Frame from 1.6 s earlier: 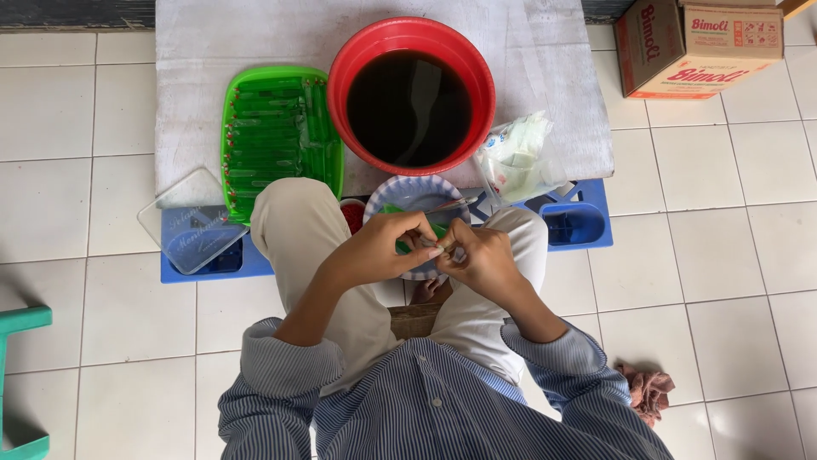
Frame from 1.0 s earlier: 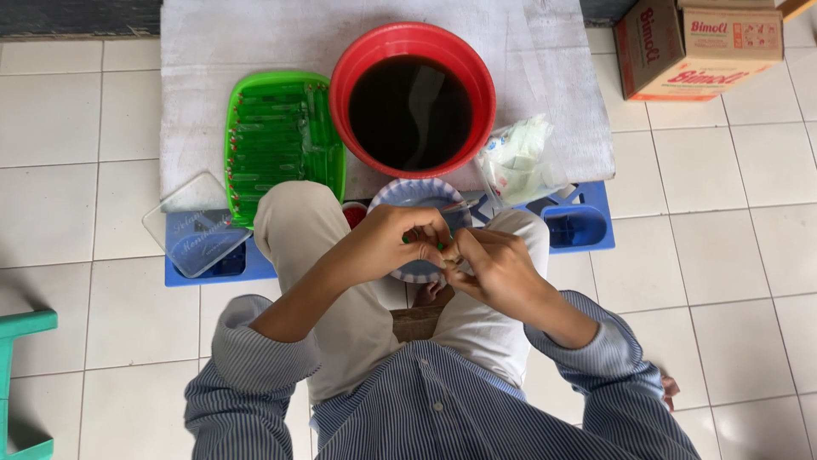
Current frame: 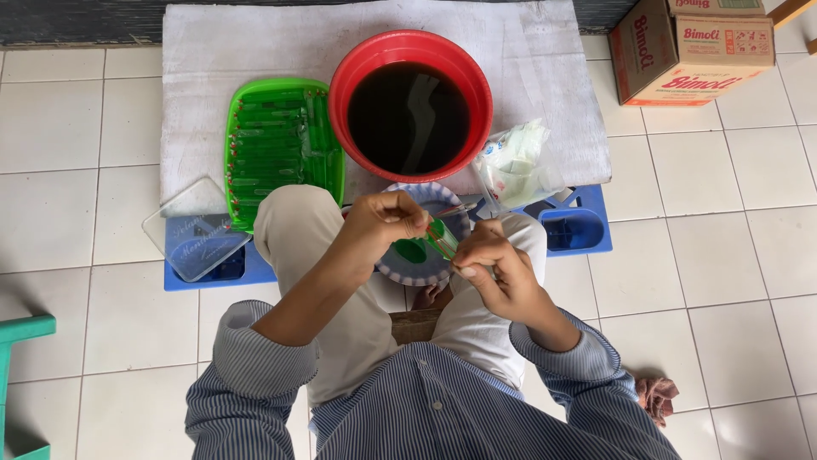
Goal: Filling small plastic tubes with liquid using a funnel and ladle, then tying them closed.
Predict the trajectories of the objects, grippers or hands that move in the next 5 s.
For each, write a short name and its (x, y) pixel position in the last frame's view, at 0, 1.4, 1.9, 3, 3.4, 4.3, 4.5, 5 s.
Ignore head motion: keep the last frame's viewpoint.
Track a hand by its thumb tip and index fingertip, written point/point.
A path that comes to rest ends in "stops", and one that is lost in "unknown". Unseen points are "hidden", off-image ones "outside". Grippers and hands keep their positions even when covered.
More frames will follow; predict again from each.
plastic tube of green liquid: (440, 238) (421, 246) (414, 246) (408, 242) (414, 246) (414, 241) (414, 244) (417, 248)
red rubber band: (449, 256) (455, 236) (443, 229) (424, 233) (439, 228) (432, 223) (432, 226) (430, 233)
left hand: (434, 215)/(428, 222) (435, 235)/(421, 209) (424, 229)/(415, 215) (415, 220)/(410, 225) (430, 221)/(426, 227) (419, 222)/(398, 194) (419, 224)/(399, 195) (433, 229)/(433, 216)
right hand: (462, 260)/(454, 256) (449, 237)/(467, 226) (443, 225)/(457, 225) (450, 245)/(445, 257) (459, 203)/(452, 187) (441, 222)/(430, 202) (442, 234)/(435, 214) (452, 235)/(451, 213)

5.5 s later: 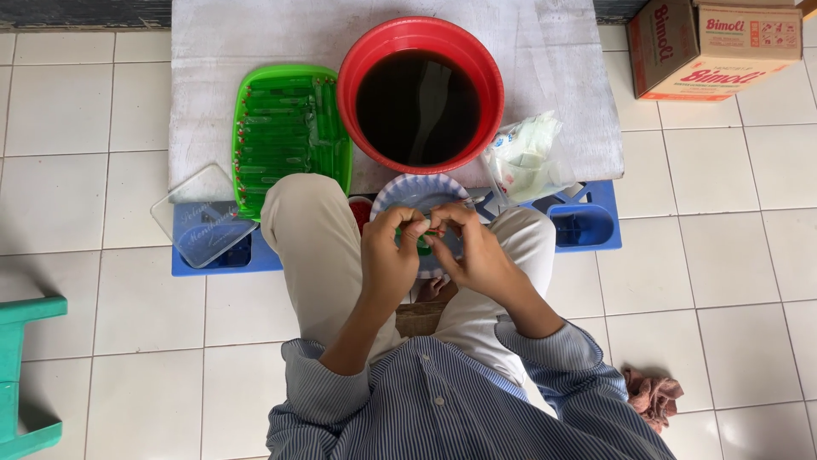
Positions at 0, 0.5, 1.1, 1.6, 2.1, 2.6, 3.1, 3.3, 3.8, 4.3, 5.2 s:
plastic tube of green liquid: (419, 240) (414, 242) (412, 225) (416, 234) (412, 229) (407, 230) (415, 243) (414, 248) (422, 242) (423, 237) (432, 241)
red rubber band: (434, 231) hidden hidden (426, 223) hidden hidden hidden (424, 241) (456, 223) (455, 218) (453, 210)
left hand: (421, 214)/(426, 228) (424, 222)/(431, 231) (423, 223)/(421, 239) (411, 212)/(419, 225) (405, 223)/(388, 197) (413, 229)/(394, 203) (421, 220)/(419, 224) (414, 218)/(413, 230) (448, 220)/(448, 233) (450, 212)/(450, 219) (445, 217)/(444, 210)
right hand: (431, 236)/(435, 209) (438, 226)/(446, 221) (432, 231)/(438, 237) (457, 198)/(437, 226) (422, 231)/(417, 226) (433, 239)/(423, 231) (450, 248)/(434, 244) (450, 255)/(441, 239) (461, 225)/(481, 196) (456, 207)/(462, 201) (449, 214)/(461, 206)

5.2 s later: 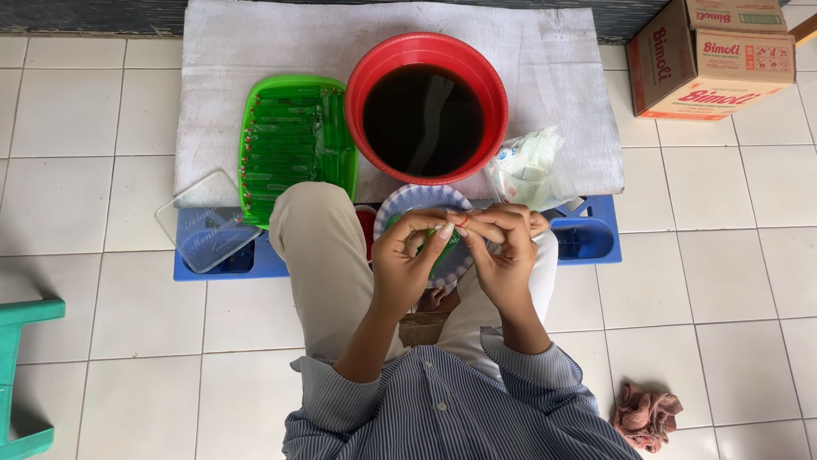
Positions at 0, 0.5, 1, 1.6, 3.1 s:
plastic tube of green liquid: (442, 250) (444, 275) (452, 261) (448, 256) (349, 216)
red rubber band: (463, 221) (467, 233) (467, 238) (458, 235) (303, 202)
left hand: (456, 227)/(455, 221) (445, 231)/(444, 232) (443, 236)/(447, 244) (440, 224)/(442, 231) (294, 205)/(298, 210)
right hand: (458, 225)/(471, 217) (468, 235)/(486, 228) (473, 238)/(508, 233) (461, 244)/(476, 233) (384, 237)/(379, 219)

